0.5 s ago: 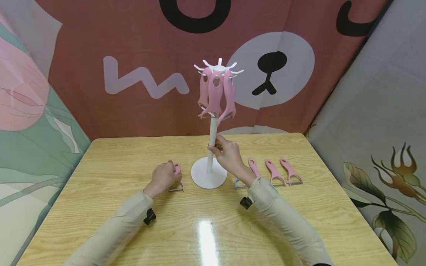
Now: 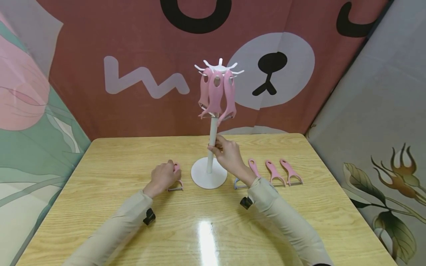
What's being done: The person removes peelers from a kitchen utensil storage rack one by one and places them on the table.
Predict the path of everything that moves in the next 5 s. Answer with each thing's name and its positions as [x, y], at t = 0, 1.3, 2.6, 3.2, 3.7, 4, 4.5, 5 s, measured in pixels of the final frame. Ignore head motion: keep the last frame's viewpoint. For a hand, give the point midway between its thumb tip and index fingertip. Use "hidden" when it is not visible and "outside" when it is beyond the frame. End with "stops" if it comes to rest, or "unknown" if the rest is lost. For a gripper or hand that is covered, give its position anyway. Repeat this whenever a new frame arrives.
left hand: [177, 172] [176, 165] [182, 155] [185, 147] [186, 139] [188, 135] [191, 123] [195, 107]

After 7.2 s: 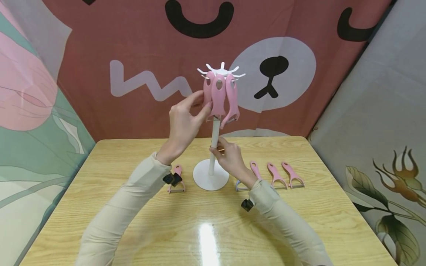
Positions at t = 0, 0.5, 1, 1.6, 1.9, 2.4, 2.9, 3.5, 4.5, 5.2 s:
pink peeler: [208, 95] [206, 93] [205, 91] [202, 91] [201, 90] [198, 92] [195, 94] [192, 97] [182, 104] [173, 115]
left hand: [211, 98] [209, 96] [209, 93] [207, 94] [206, 94] [202, 94] [199, 95] [195, 98] [187, 105] [177, 116]

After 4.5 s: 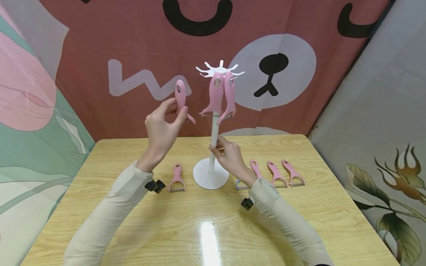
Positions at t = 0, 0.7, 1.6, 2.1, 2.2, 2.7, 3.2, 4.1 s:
pink peeler: [181, 103] [172, 114] [163, 131] [161, 146] [161, 149] [158, 157] [156, 168] [157, 180]
left hand: [185, 104] [176, 115] [166, 131] [162, 146] [161, 149] [157, 159] [156, 171] [158, 180]

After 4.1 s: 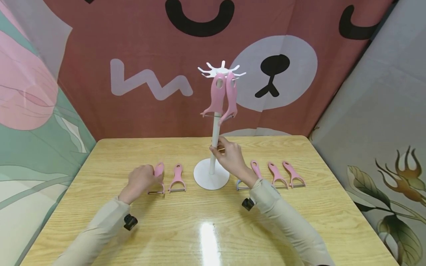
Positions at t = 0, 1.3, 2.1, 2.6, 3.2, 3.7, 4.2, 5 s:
left hand: [158, 180] [157, 181] [155, 179] [158, 170] [162, 166] [164, 161] [165, 160] [167, 158]

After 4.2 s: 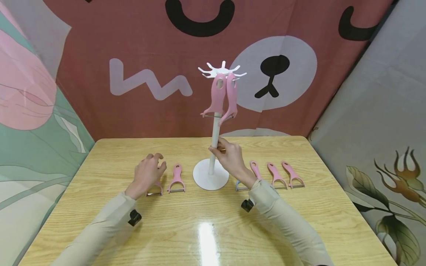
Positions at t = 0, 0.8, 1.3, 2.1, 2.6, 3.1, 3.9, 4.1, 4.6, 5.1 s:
pink peeler: [218, 98] [218, 98] [218, 98] [218, 98] [218, 98] [218, 98] [218, 98] [210, 95] stops
left hand: [164, 161] [167, 158] [171, 154] [180, 139] [185, 127] [192, 111] [208, 96] [211, 95] stops

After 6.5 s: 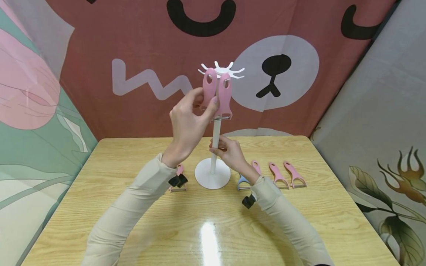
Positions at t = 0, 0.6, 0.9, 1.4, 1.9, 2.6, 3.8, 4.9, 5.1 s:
pink peeler: [209, 93] [205, 95] [200, 97] [193, 97] [188, 99] [182, 108] [175, 120] [165, 129] [164, 131]
left hand: [214, 95] [210, 96] [205, 97] [198, 98] [192, 98] [186, 107] [179, 120] [169, 128] [169, 130]

